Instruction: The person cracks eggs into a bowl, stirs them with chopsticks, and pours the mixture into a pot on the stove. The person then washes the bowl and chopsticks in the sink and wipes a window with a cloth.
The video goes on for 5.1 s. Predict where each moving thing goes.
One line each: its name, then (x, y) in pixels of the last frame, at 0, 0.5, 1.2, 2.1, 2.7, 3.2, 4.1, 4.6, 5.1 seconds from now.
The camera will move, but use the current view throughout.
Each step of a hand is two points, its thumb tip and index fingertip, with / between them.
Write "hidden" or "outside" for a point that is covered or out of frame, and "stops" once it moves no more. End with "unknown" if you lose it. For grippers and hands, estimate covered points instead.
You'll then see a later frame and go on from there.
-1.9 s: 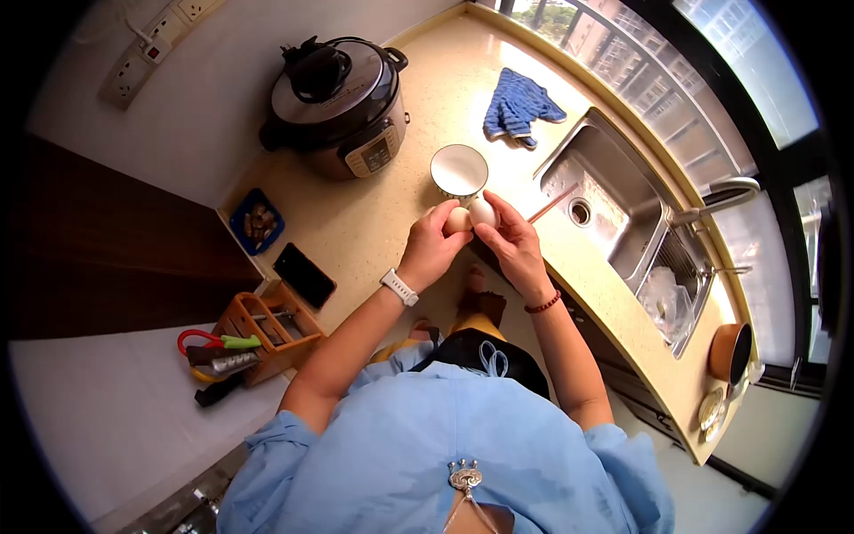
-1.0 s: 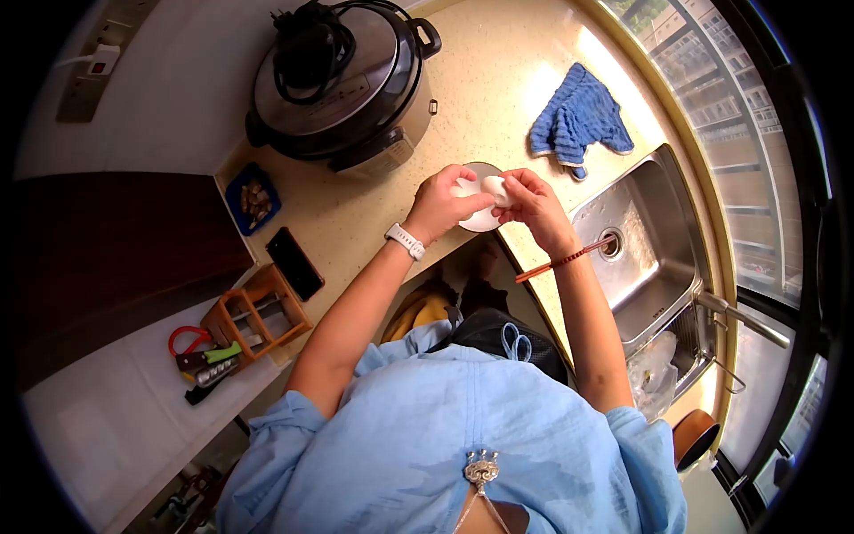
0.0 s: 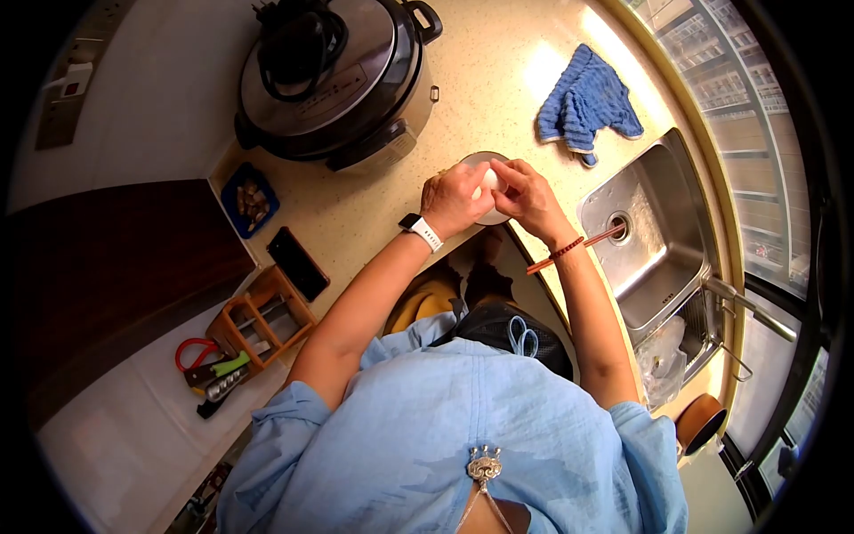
white egg: (488, 179) (488, 176) (480, 173) (574, 234) (653, 364) stops
light brown egg: hidden hidden hidden hidden (562, 285) (541, 277) (511, 188) (504, 186) (471, 183)
left hand: (484, 190)/(487, 168) (479, 184)/(482, 163) (460, 188)/(479, 167) (562, 255)/(569, 210) (602, 272)/(587, 260) (551, 247)/(563, 253) (498, 198)/(516, 172) (483, 195)/(501, 169) (465, 195)/(484, 176)
right hand: (495, 195)/(491, 165) (500, 193)/(491, 162) (522, 194)/(501, 162) (588, 274)/(603, 233) (662, 344)/(676, 336) (544, 291)/(548, 263) (509, 186)/(505, 172) (500, 200)/(492, 172) (519, 195)/(501, 170)

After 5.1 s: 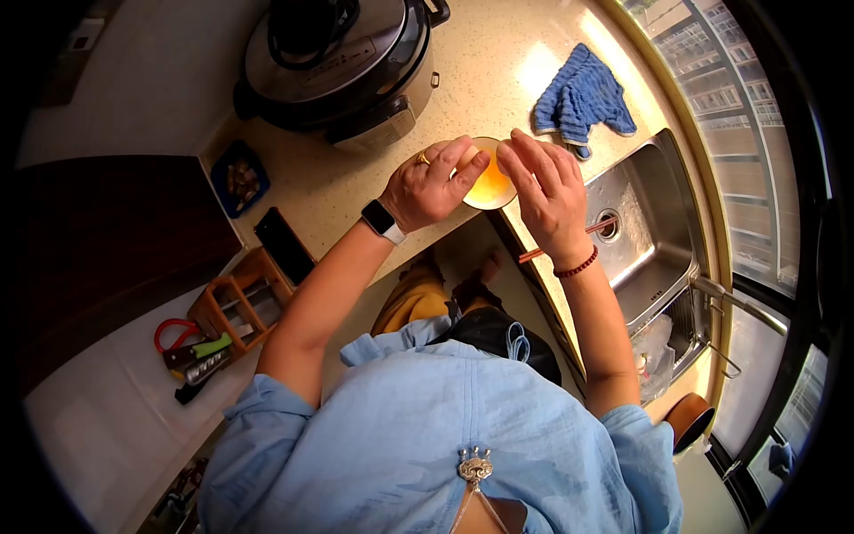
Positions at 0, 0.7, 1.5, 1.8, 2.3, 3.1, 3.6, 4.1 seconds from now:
light brown egg: (471, 160) (548, 208) (640, 372) stops
small white ceramic bowl: (486, 174) (486, 174) (486, 174) (486, 174) (485, 174) (509, 196) (541, 229) (551, 234)
pair of brown wooden chopsticks: (567, 239) (567, 239) (567, 239) (570, 232) (595, 221) (575, 245) (595, 274) (611, 277)
left hand: (465, 171)/(486, 152) (543, 225)/(548, 184) (520, 268)/(522, 248) (498, 270)/(494, 252) (478, 195)/(470, 181) (490, 210)/(486, 179) (520, 226)/(522, 205) (530, 230)/(530, 207)
right hand: (519, 172)/(505, 145) (550, 234)/(556, 190) (620, 301)/(623, 307) (544, 245)/(552, 242) (597, 220)/(598, 221) (579, 253)/(579, 249) (609, 276)/(596, 273) (622, 284)/(614, 279)

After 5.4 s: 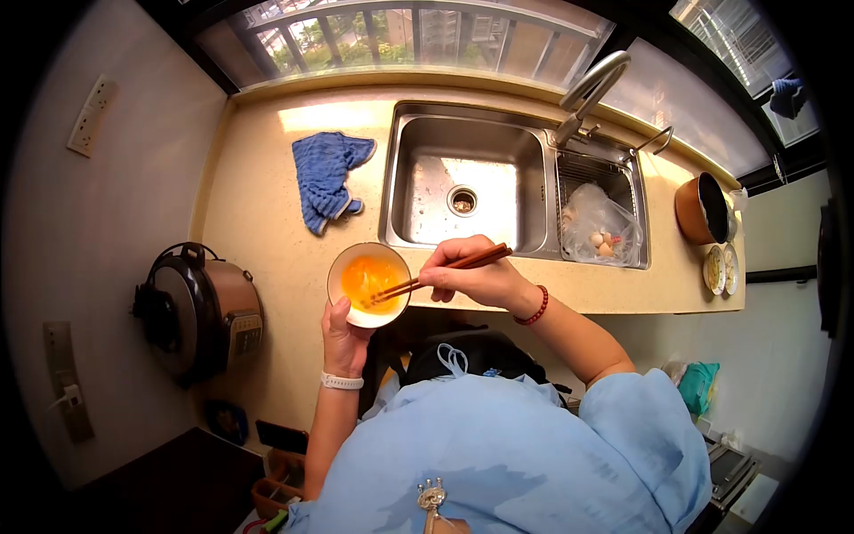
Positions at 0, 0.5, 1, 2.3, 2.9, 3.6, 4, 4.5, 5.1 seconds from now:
small white ceramic bowl: (370, 284) (366, 292) (365, 297) (343, 305) (325, 314) stops
pair of brown wooden chopsticks: (442, 274) (431, 289) (431, 271) (396, 275) (369, 297) (371, 281) (370, 286) (383, 280) (369, 272)
left hand: (345, 296)/(354, 280) (343, 304)/(348, 286) (341, 310)/(347, 292) (318, 320)/(327, 301) (300, 330)/(309, 310) stops
right hand: (426, 277)/(425, 279) (419, 291)/(418, 293) (423, 279)/(421, 280) (392, 272)/(392, 271) (366, 300)/(365, 296) (365, 281)/(368, 282) (364, 285)/(366, 284) (370, 283)/(371, 281) (360, 272)/(362, 271)

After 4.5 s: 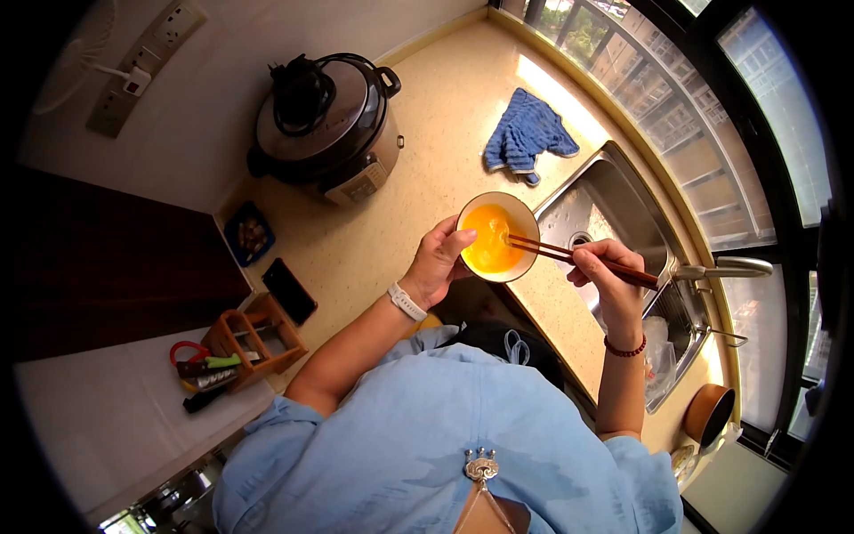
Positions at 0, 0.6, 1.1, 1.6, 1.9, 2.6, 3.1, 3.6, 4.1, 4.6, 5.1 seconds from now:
small white ceramic bowl: (498, 236) (491, 233) (465, 236) (438, 240) (413, 252) (380, 401) (323, 510) outside outside outside (175, 528)
pair of brown wooden chopsticks: (582, 260) (575, 246) (553, 268) (507, 265) (479, 253) (424, 371) (318, 521) outside outside outside (160, 522)
right hand: (580, 255)/(577, 254) (581, 241)/(578, 241) (552, 261)/(548, 259) (506, 261)/(503, 260) (489, 249)/(489, 250) (417, 374)/(421, 369) (315, 523)/(316, 520) outside outside outside (160, 523)/(160, 523)

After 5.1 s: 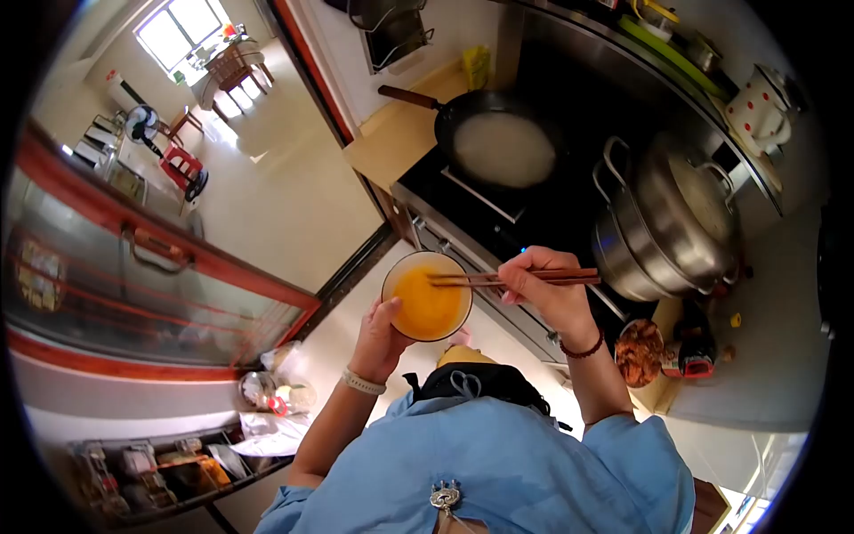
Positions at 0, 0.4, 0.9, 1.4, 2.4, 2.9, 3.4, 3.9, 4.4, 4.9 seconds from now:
small white ceramic bowl: (427, 296) (435, 166) (462, 121) (475, 121) (477, 118) (478, 119) (476, 118) (474, 119) (473, 117) (458, 99)
pair of brown wooden chopsticks: (514, 278) (510, 155) (506, 125) (514, 129) (518, 122) (529, 115) (518, 122) (503, 119) (511, 116) (519, 150)
left hand: (397, 296)/(416, 287) (409, 159)/(423, 157) (444, 109)/(452, 113) (461, 106)/(466, 112) (463, 104)/(468, 110) (462, 106)/(467, 111) (461, 104)/(466, 110) (461, 103)/(466, 110) (461, 102)/(465, 108) (445, 85)/(450, 91)
right hand: (505, 274)/(503, 274) (497, 149)/(497, 152) (512, 121)/(510, 123) (510, 124)/(507, 128) (519, 116)/(516, 120) (535, 110)/(533, 113) (514, 116)/(512, 120) (498, 113)/(496, 118) (511, 110)/(509, 114) (523, 142)/(522, 144)

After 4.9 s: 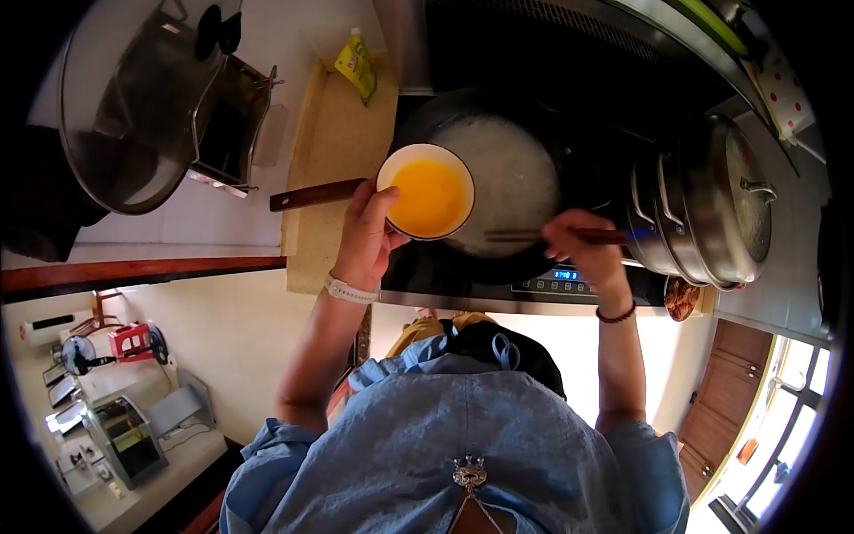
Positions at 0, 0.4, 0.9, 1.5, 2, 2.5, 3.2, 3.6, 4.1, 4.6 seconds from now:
small white ceramic bowl: (424, 191) (425, 189) (439, 183) (451, 167) (469, 165) (429, 165) (424, 173) (472, 164) (441, 197) (471, 118)
pair of brown wooden chopsticks: (558, 236) (548, 220) (538, 225) (597, 242) (598, 245) (582, 268) (595, 246) (602, 250) stops
left hand: (394, 187)/(395, 175) (391, 183)/(392, 170) (411, 178)/(404, 168) (438, 165)/(418, 143) (441, 159)/(425, 147) (405, 159)/(390, 143) (403, 166)/(385, 147) (455, 158)/(435, 138) (420, 192)/(402, 166) (456, 109)/(428, 93)
right hand: (558, 221)/(554, 221) (528, 213)/(526, 212) (524, 221)/(522, 223) (599, 238)/(596, 233) (628, 235)/(604, 231) (586, 264)/(586, 260) (597, 246)/(596, 240) (607, 251)/(607, 244) (608, 252)/(607, 245) (612, 254)/(611, 249)

